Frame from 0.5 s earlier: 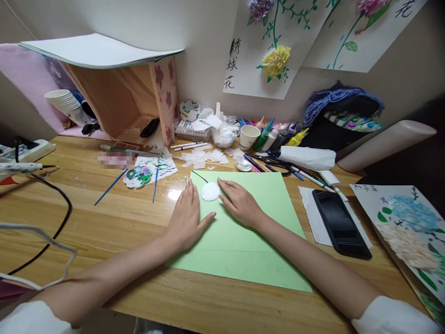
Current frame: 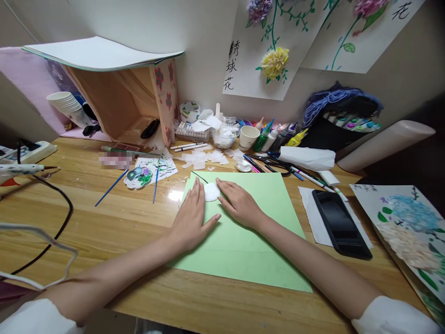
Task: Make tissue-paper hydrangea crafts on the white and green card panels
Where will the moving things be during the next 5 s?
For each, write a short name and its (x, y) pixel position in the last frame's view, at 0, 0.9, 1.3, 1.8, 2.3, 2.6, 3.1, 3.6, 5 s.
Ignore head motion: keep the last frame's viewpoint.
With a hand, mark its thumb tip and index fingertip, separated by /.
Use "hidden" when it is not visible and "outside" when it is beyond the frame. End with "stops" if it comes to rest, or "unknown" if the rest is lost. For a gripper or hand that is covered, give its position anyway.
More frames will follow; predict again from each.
left hand: (220, 217)/(208, 185) (218, 221)/(214, 191) (222, 227)/(223, 193) (223, 230)/(223, 194) (217, 219)/(211, 185) (213, 212)/(204, 184) stops
right hand: (219, 199)/(213, 181) (222, 203)/(211, 200) (232, 193)/(219, 188) (227, 193)/(217, 189) (224, 197)/(215, 193) (223, 198)/(213, 190) (219, 209)/(206, 197) (214, 212)/(200, 199) (217, 212)/(203, 200)

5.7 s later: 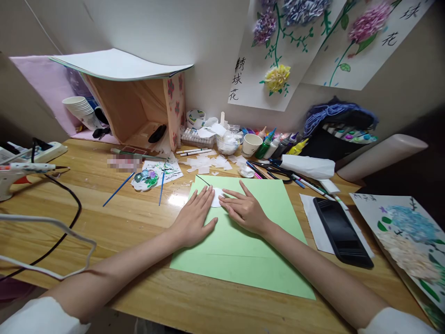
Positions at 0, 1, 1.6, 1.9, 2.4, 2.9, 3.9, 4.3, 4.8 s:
small crumpled white scrap: (247, 172) (244, 171) (233, 182) (238, 183) (246, 184) (241, 191) (240, 201) (261, 168) (265, 164)
left hand: (217, 219)/(217, 192) (222, 222)/(222, 191) (231, 189)/(229, 175) (236, 181)/(233, 180) (243, 182)/(232, 187) (249, 180)/(238, 184) (239, 189)/(236, 194) (209, 177)/(205, 182) (206, 209)/(201, 206)
right hand: (228, 206)/(217, 204) (241, 177)/(247, 160) (239, 189)/(239, 177) (242, 192)/(242, 179) (247, 190)/(242, 186) (251, 193)/(238, 182) (251, 186)/(251, 189) (274, 161)/(273, 165) (284, 200)/(289, 201)

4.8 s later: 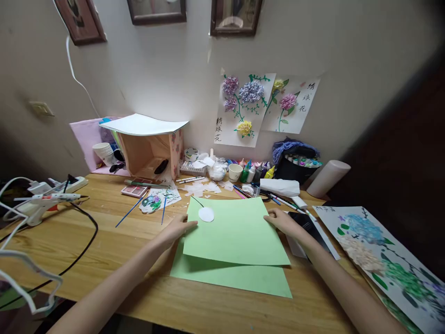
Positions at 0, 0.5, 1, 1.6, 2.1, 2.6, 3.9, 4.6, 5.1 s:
green card with white circle and stem: (232, 229) (196, 153) (149, 125) (154, 123) stops
folded white tissue sheet: (280, 186) hidden hidden (273, 180) (278, 176) (252, 201) (253, 213) (251, 215) (256, 223)
left hand: (200, 222)/(197, 222) (131, 144)/(135, 143) (107, 144)/(110, 148) (243, 191)/(242, 194) (248, 207)/(249, 208) (252, 198)/(249, 202) (255, 212)/(250, 206) (244, 203)/(243, 212) (246, 205)/(245, 214)
right hand: (263, 215)/(267, 216) (235, 143)/(237, 144) (178, 113)/(179, 114) (277, 176)/(271, 171) (290, 181)/(284, 179) (252, 208)/(249, 202) (254, 213)/(256, 200) (257, 217)/(254, 213) (259, 210)/(256, 206)

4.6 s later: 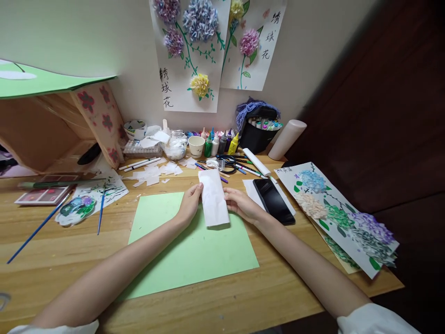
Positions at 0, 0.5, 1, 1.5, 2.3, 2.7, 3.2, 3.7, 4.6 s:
folded white tissue sheet: (213, 198) (219, 207) (222, 209) (216, 212) (216, 216) (217, 217) (215, 207) (209, 195) (210, 199)
left hand: (205, 184)/(206, 194) (208, 186)/(208, 197) (211, 187)/(210, 198) (212, 187)/(213, 194) (216, 192)/(216, 199) (217, 191)/(217, 198) (218, 194)/(215, 190) (208, 183)/(208, 187) (208, 186)/(208, 192)
right hand: (221, 197)/(218, 193) (222, 190)/(219, 185) (222, 184)/(225, 180) (219, 188)/(220, 190) (215, 191)/(217, 195) (214, 193)/(219, 195) (214, 190)/(217, 182) (208, 191)/(208, 183) (213, 191)/(211, 189)

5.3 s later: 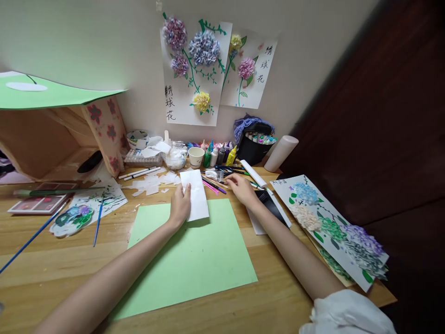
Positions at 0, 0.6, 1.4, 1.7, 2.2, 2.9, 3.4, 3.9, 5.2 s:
folded white tissue sheet: (195, 195) (188, 187) (166, 172) (166, 172) (172, 173) (169, 177) (169, 175) (173, 177) (190, 187)
black-handled scissors: (224, 173) (235, 170) (198, 215) (198, 216) (204, 212) (203, 212) (206, 210) (205, 210) (210, 208)
left hand: (190, 184)/(190, 192) (182, 178)/(182, 186) (155, 165)/(158, 169) (156, 164)/(158, 171) (162, 167)/(164, 173) (160, 166)/(163, 173) (158, 166)/(163, 172) (164, 168)/(167, 174) (182, 177)/(185, 180)
right hand: (226, 181)/(222, 182) (244, 175)/(243, 171) (212, 198)/(192, 227) (212, 199)/(193, 230) (218, 195)/(199, 224) (222, 194)/(205, 222) (222, 193)/(208, 219) (221, 194)/(206, 220) (225, 191)/(205, 214)

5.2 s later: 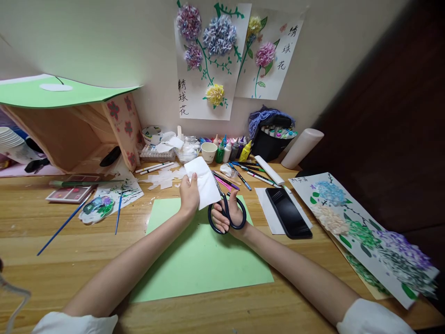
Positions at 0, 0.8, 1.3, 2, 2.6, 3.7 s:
folded white tissue sheet: (203, 183) (211, 189) (216, 196) (226, 207) stops
black-handled scissors: (225, 204) (231, 206) (234, 189) (235, 194) stops
left hand: (195, 172)/(198, 175) (206, 178)/(208, 181) (211, 183)/(213, 186) (224, 193)/(223, 194) (223, 194)/(223, 197) (223, 195)/(223, 200)
right hand: (240, 188)/(218, 210) (237, 187)/(224, 219) (235, 177)/(218, 196) (277, 207)/(290, 201) (269, 208)/(280, 201) unknown

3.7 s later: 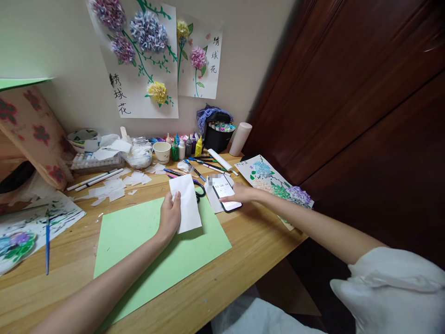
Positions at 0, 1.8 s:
folded white tissue sheet: (186, 203) (166, 191)
left hand: (181, 191)/(182, 197) (157, 182)/(161, 184)

